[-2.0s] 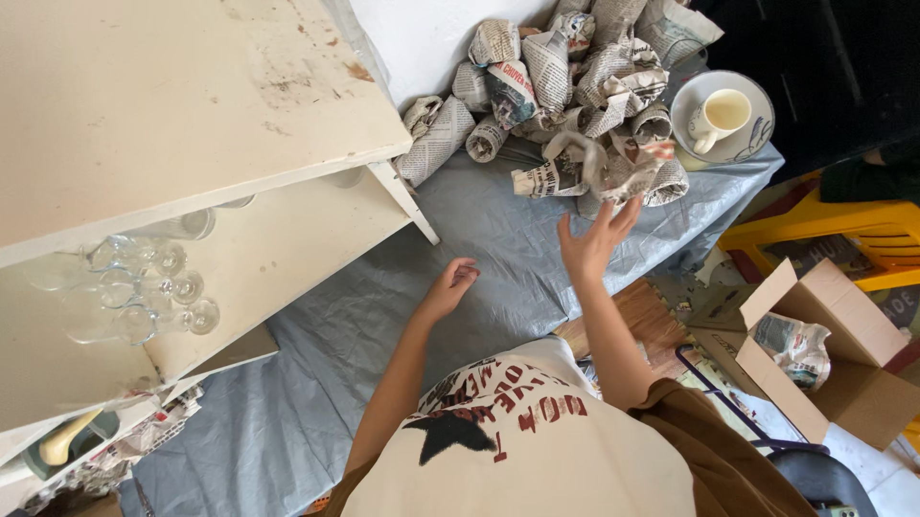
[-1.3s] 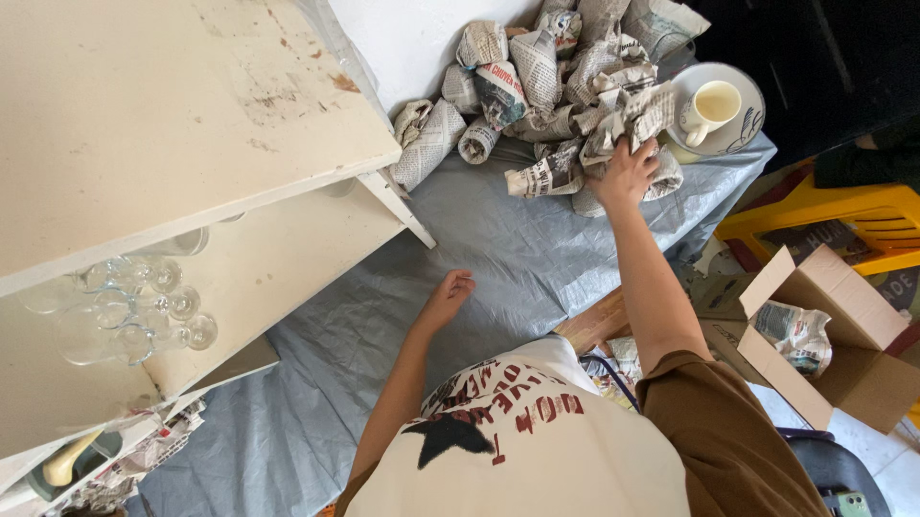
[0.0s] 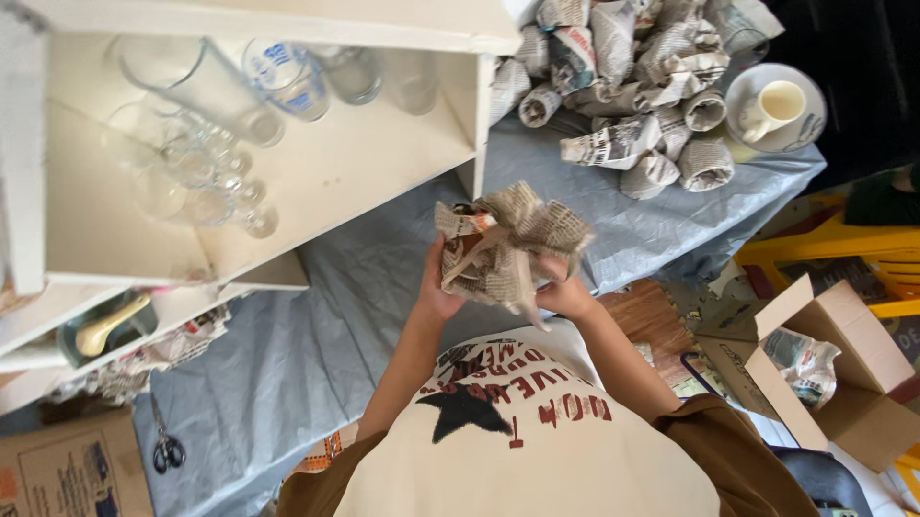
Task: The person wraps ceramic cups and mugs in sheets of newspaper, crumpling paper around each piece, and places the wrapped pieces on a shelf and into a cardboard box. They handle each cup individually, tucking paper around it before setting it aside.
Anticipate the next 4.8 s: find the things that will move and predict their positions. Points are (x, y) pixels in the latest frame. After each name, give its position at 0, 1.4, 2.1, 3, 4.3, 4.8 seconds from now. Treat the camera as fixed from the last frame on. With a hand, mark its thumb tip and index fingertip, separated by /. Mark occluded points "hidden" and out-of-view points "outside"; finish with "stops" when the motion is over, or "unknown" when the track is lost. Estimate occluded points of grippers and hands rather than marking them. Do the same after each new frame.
crumpled newspaper sheet: (510, 247) (359, 303) (295, 342) (307, 344) stops
small white bowl: hidden hidden (293, 378) (57, 374) hidden hidden
left hand: (439, 236)/(472, 231) (312, 345)/(328, 327) (245, 365)/(277, 361) (255, 377)/(251, 369) stops
right hand: (513, 294)/(515, 258) (346, 341)/(358, 324) (314, 362)/(309, 360) (115, 379)/(73, 365) unknown

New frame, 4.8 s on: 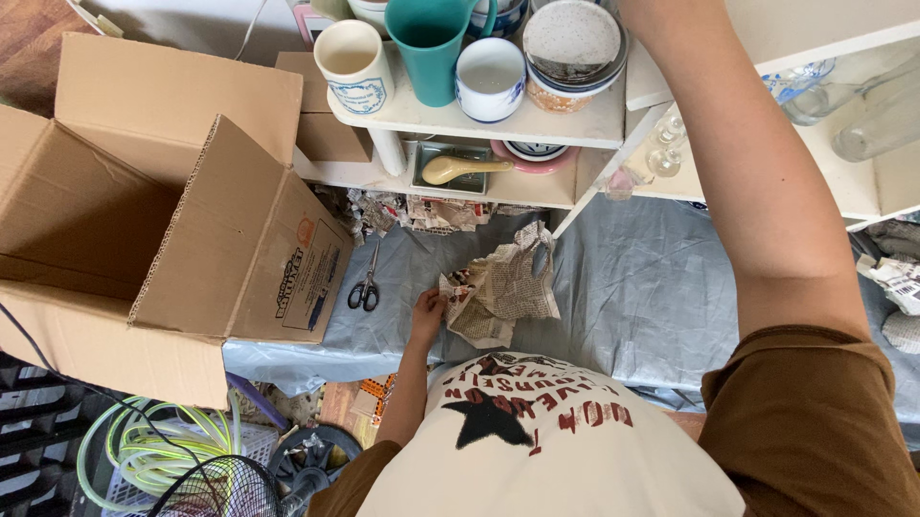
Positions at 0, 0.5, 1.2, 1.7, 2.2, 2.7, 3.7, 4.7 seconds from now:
crumpled newspaper sheet: (499, 290) (501, 290) (485, 275) (534, 302) (514, 281) (503, 285) (501, 298) (496, 273)
left hand: (446, 292)/(442, 285) (443, 289)/(429, 277) (439, 282)/(438, 284) (453, 296)/(424, 275) (500, 325)/(501, 304) (491, 316)/(484, 307) (495, 321)/(496, 291) (465, 277)/(457, 278)

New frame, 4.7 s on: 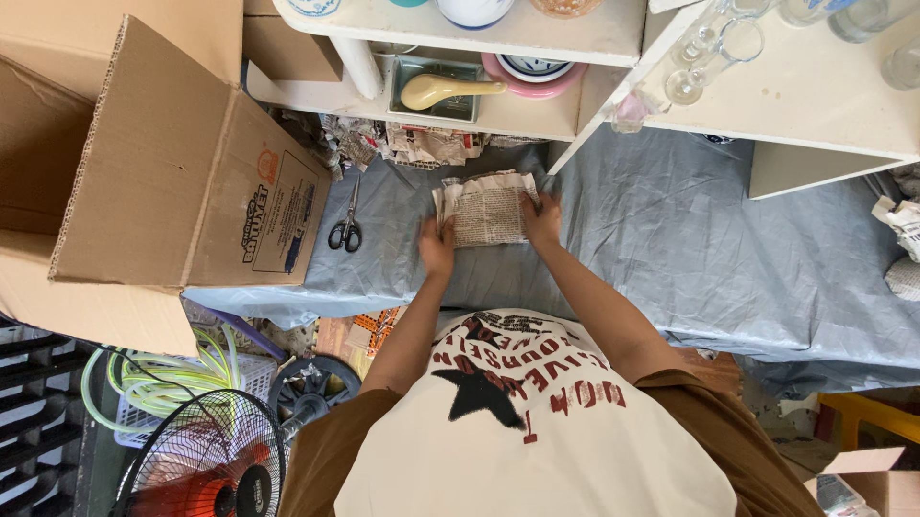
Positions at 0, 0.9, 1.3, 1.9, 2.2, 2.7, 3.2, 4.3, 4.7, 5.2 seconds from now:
crumpled newspaper sheet: (486, 210) (493, 218) (496, 233) (493, 229) (496, 251) (492, 256) (519, 241) (506, 166) stops
left hand: (453, 213)/(444, 215) (463, 224)/(471, 196) (459, 221)/(462, 219) (477, 241)/(478, 228) (469, 231)/(480, 223) (480, 248)/(479, 229) (520, 177)/(512, 139) (502, 134)/(501, 121) (485, 136)/(513, 128) (488, 104)/(522, 89)
right hand: (520, 188)/(530, 194) (472, 264)/(477, 209) (486, 254)/(483, 242) (519, 236)/(513, 224) (528, 245)/(530, 251) (520, 259)/(507, 254) (527, 259)/(523, 221) (555, 137)/(540, 122) (563, 174)/(552, 154) (540, 159)/(545, 147)

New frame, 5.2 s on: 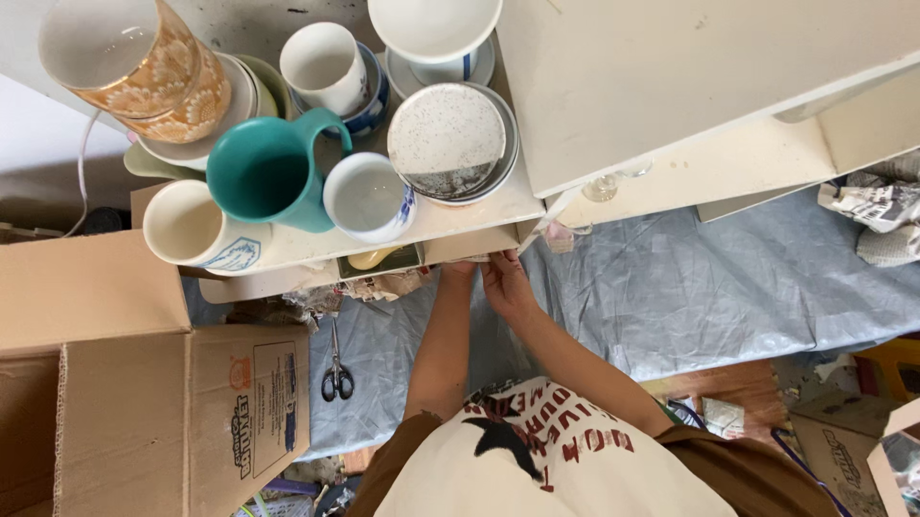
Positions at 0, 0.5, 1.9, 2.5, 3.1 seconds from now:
small newspaper-wrapped cup: (888, 244) (888, 244) (888, 244) (883, 250) (812, 280)
left hand: (430, 212)/(456, 189) (440, 189)/(462, 168) (671, 300)/(674, 298) (743, 284)/(744, 286) (731, 292)/(731, 292)
right hand: (495, 245)/(496, 233) (503, 253)/(501, 236) (786, 308)/(777, 300) (870, 254)/outside (819, 285)/(855, 283)

